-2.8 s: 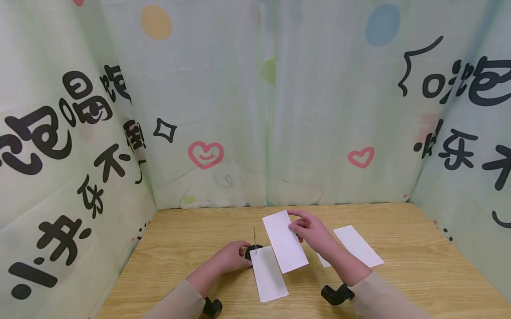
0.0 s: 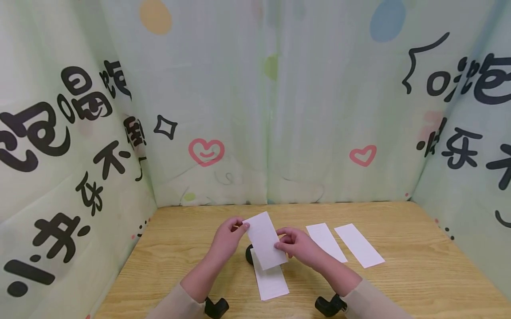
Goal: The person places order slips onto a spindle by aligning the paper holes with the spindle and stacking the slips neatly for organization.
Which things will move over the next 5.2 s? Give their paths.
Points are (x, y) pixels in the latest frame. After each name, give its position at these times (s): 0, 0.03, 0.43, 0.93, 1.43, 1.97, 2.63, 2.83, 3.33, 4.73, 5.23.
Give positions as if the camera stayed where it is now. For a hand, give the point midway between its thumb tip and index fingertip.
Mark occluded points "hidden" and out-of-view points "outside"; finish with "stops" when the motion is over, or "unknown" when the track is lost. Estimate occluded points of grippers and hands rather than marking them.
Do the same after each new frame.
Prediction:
white paper order slip: (265, 240) (265, 240) (266, 243) (269, 262) (272, 259) (269, 249) (270, 241) stops
left hand: (256, 223) (256, 223) (254, 223) (269, 237) (269, 247) (268, 241) (266, 242) (265, 243) (263, 237) (262, 221) (262, 222)
right hand: (280, 238) (280, 239) (286, 245) (286, 250) (286, 245) (292, 234) (289, 227) (286, 223) (283, 219) (275, 220) (275, 220)

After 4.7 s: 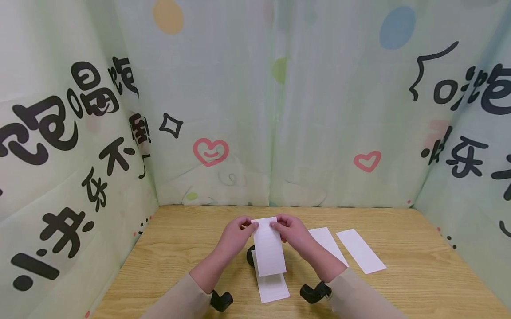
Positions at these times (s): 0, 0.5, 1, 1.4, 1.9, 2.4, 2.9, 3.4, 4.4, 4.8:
white paper order slip: (269, 246) (270, 246) (270, 248) (268, 252) (269, 262) (270, 271) (271, 275) stops
left hand: (264, 223) (265, 224) (263, 222) (262, 229) (263, 237) (262, 245) (262, 251) (259, 248) (261, 252) (261, 253)
right hand: (277, 223) (277, 222) (276, 224) (277, 229) (278, 237) (279, 246) (280, 251) (286, 249) (331, 232) (332, 234)

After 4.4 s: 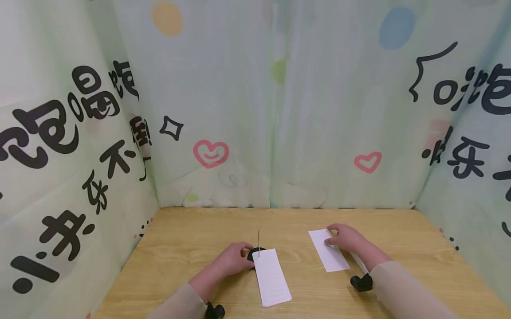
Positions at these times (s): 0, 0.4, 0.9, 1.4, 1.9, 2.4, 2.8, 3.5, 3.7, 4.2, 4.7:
white paper order slip: (328, 250) (329, 250) (328, 250) (320, 256) (311, 257) (306, 255) (301, 251) (293, 245) (291, 243) (281, 245) (276, 247)
left hand: (261, 254) (261, 255) (261, 255) (262, 255) (262, 255) (262, 254) (259, 248) (260, 233) (262, 229) (268, 221) (268, 227)
right hand: (332, 233) (333, 235) (331, 238) (325, 238) (319, 239) (316, 234) (312, 230) (305, 224) (303, 222) (294, 223) (289, 226)

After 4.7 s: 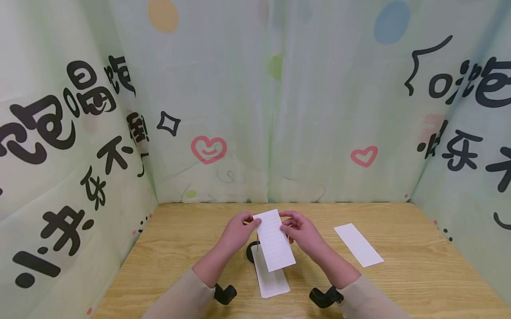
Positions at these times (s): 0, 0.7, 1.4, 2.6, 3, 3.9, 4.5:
white paper order slip: (274, 240) (272, 244) (269, 244) (268, 248) (269, 254) (270, 267) (269, 270)
left hand: (266, 221) (264, 221) (264, 221) (262, 222) (261, 229) (263, 241) (262, 244)
right hand: (287, 220) (283, 223) (283, 223) (280, 228) (281, 234) (281, 249) (279, 252)

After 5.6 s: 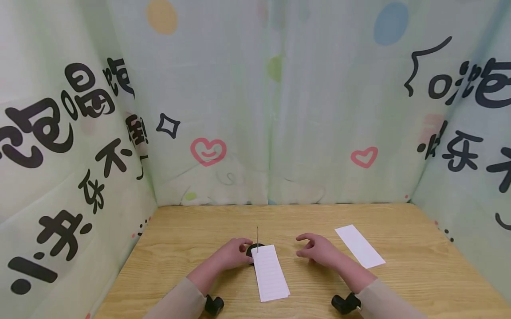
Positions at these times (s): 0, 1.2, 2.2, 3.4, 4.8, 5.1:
white paper order slip: (360, 246) (360, 246) (358, 245) (357, 248) (345, 244) (338, 242)
right hand: (302, 245) (338, 233) (360, 232) (361, 241) (355, 232) (348, 231)

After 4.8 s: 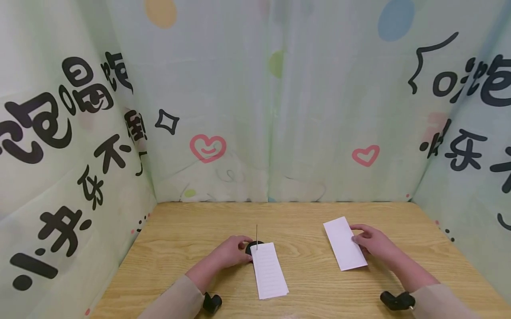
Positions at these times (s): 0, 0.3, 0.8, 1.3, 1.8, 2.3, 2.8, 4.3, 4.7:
white paper order slip: (345, 244) (337, 242) (324, 243) (310, 243) (293, 242) (277, 242) (273, 245) (270, 248) (270, 254)
left hand: (260, 248) (260, 248) (258, 243) (256, 234) (259, 226) (262, 220) (265, 222) (263, 221) (262, 227)
right hand: (355, 231) (348, 230) (334, 230) (321, 230) (305, 227) (290, 226) (286, 230) (283, 237) (282, 241)

